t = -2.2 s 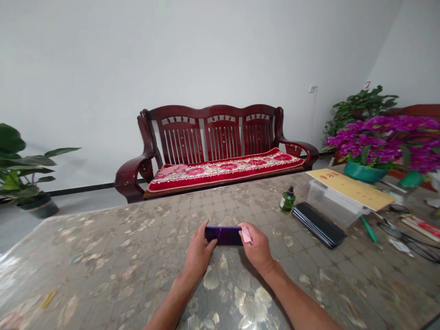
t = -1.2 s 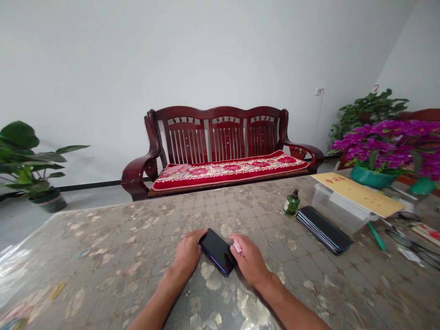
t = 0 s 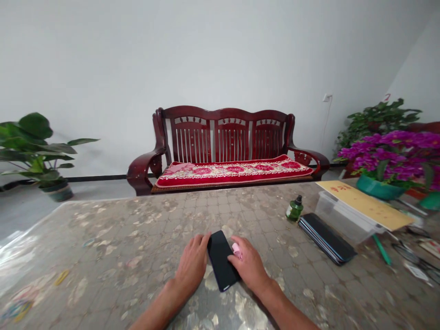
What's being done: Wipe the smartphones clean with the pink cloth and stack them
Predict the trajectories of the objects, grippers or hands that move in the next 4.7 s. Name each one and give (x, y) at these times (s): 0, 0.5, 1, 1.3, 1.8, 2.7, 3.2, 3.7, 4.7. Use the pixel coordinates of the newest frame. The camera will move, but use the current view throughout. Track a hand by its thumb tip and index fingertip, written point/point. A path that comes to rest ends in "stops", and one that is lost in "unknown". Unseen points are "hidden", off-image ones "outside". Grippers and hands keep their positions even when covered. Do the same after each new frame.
dark smartphone with purple edges: (222, 260) (222, 261) (223, 260) (224, 258) (226, 256) (225, 252) stops
small pink cloth: (236, 250) (228, 255) (223, 260) (225, 256) (226, 254) (220, 238) (217, 233) (217, 225) (217, 242)
left hand: (203, 250)/(211, 234) (208, 260)/(213, 245) (210, 262)/(215, 250) (223, 274)/(217, 247) (230, 292)/(223, 247) (221, 280)/(221, 245) (220, 280)/(221, 247) (220, 279)/(222, 248) (220, 273)/(222, 248)
right hand: (234, 257)/(229, 239) (232, 254)/(222, 249) (233, 264)/(222, 269) (234, 259)/(223, 264) (232, 253)/(224, 258) (226, 235)/(220, 241) (222, 229)/(216, 235) (219, 225)/(214, 231) (221, 239)/(217, 246)

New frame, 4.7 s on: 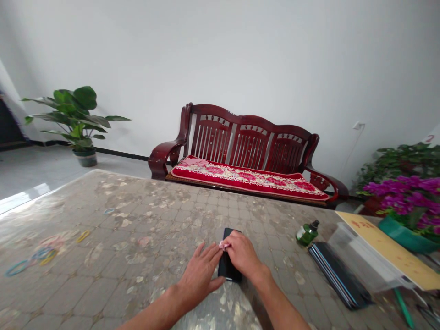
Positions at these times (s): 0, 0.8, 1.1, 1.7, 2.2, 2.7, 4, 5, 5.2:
small pink cloth: (224, 245) (226, 247) (234, 241) (237, 246) (236, 254) (236, 259) (229, 262) (229, 261) (231, 258)
left hand: (222, 277)/(227, 252) (221, 275)/(225, 272) stops
right hand: (228, 243)/(223, 248) (232, 247)/(225, 251) (237, 242)/(230, 247) (242, 246)/(235, 250) (241, 254)/(234, 257) (240, 260)/(233, 261) (236, 261)/(228, 266) (236, 260)/(228, 264) (236, 260)/(229, 263)

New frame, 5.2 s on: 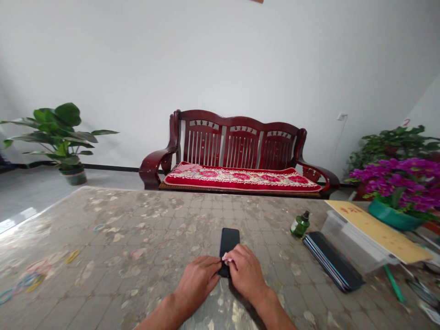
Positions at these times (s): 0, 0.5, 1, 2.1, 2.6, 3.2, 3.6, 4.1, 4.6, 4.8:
dark smartphone with purple edges: (230, 252) (229, 251) (228, 254) (223, 258) (224, 256) (224, 252) (225, 251) (226, 251) (230, 257) (231, 256)
small pink cloth: (227, 258) (226, 259) (226, 262) (234, 257) (236, 259) (238, 253) (240, 250) (238, 245) (235, 245) (234, 246)
left hand: (216, 274)/(224, 271) (223, 247)/(227, 248) (232, 248)/(241, 243) (215, 268)/(220, 245) (212, 264)/(218, 245) (212, 263)/(217, 245) (213, 263)/(216, 244) (218, 269)/(215, 252) (218, 284)/(222, 265) (217, 283)/(224, 267)
right hand: (232, 260)/(225, 263) (231, 262)/(228, 263) (231, 264)/(226, 265) (241, 257)/(234, 259) (242, 258)/(236, 261) (244, 254)/(236, 256) (244, 252)/(238, 254) (242, 247)/(235, 248) stops

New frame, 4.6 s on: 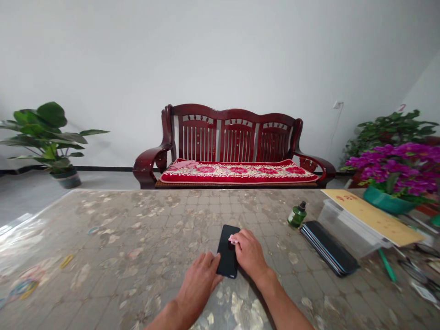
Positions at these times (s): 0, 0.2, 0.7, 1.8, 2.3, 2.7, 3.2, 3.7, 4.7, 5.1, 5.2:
small pink cloth: (233, 239) (232, 239) (230, 240) (226, 245) (226, 240) (228, 239) (227, 245) (227, 250) (225, 254) stops
left hand: (217, 278)/(221, 259) (216, 277)/(223, 261) (216, 273)/(225, 262) (216, 272)/(227, 262) (216, 272)/(227, 262) (216, 272)/(227, 263) (216, 273)/(227, 262) (215, 272)/(227, 262) (219, 272)/(227, 268) stops
right hand: (238, 241)/(231, 242) (238, 242)/(231, 243) (236, 241)/(229, 243) (234, 244)/(225, 246) (233, 242)/(224, 244) (234, 242)/(226, 243) (234, 246)/(227, 249) (234, 249)/(228, 253) (232, 254)/(225, 257) (232, 256)/(224, 259) (232, 257)/(225, 260)

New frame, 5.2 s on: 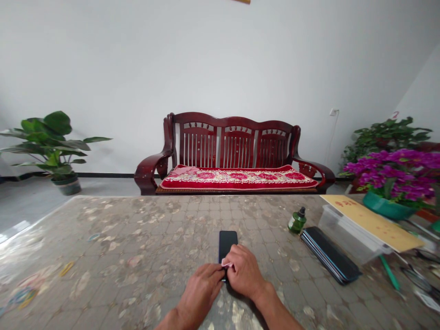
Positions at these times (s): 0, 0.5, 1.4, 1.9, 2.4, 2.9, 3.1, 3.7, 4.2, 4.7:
small pink cloth: (226, 264) (230, 263) (231, 266) (230, 263) (229, 262) (231, 256) (230, 254) (232, 254) (231, 256) (228, 257)
left hand: (219, 279)/(228, 276) (219, 279)/(227, 276) (219, 279)/(227, 276) (219, 265)/(225, 270) (224, 255)/(239, 244) (209, 261)/(222, 241) (204, 267)/(217, 247) (205, 270)/(213, 251) (208, 275)/(213, 253) (214, 277)/(214, 259)
right hand: (233, 264)/(226, 267) (236, 265)/(229, 267) (238, 268)/(231, 270) (237, 268)/(230, 267) (236, 269)/(229, 268) (239, 260)/(232, 261) (237, 257)/(230, 258) (238, 259)/(231, 259) (237, 259)/(230, 260) (235, 261)/(228, 261)

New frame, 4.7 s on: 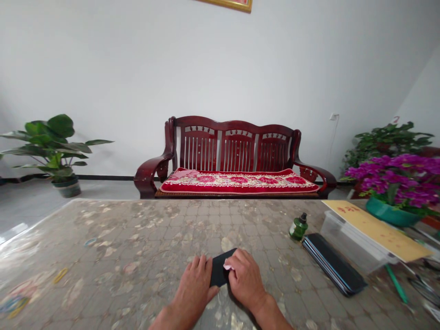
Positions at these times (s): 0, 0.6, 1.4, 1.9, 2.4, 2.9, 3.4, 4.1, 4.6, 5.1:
small pink cloth: (228, 265) (224, 267) (231, 256) (229, 259) (230, 263) (232, 262) (230, 261) (229, 265) (223, 264) (221, 270)
left hand: (213, 286)/(212, 266) (216, 289)/(214, 271) (218, 292)/(215, 271) (217, 291)/(215, 270) (217, 290)/(216, 270) (217, 290)/(216, 269) (217, 290)/(216, 269) (216, 290)/(216, 269) (217, 280)/(225, 255) (223, 271)/(225, 276)
right hand: (235, 269)/(227, 269) (233, 270)/(224, 270) (236, 259)/(229, 259) (234, 261)/(228, 262) (234, 262)/(227, 264) (236, 260)/(231, 264) (237, 261)/(227, 253) (236, 264)/(229, 267) (227, 262)/(220, 249) (222, 268)/(217, 254)

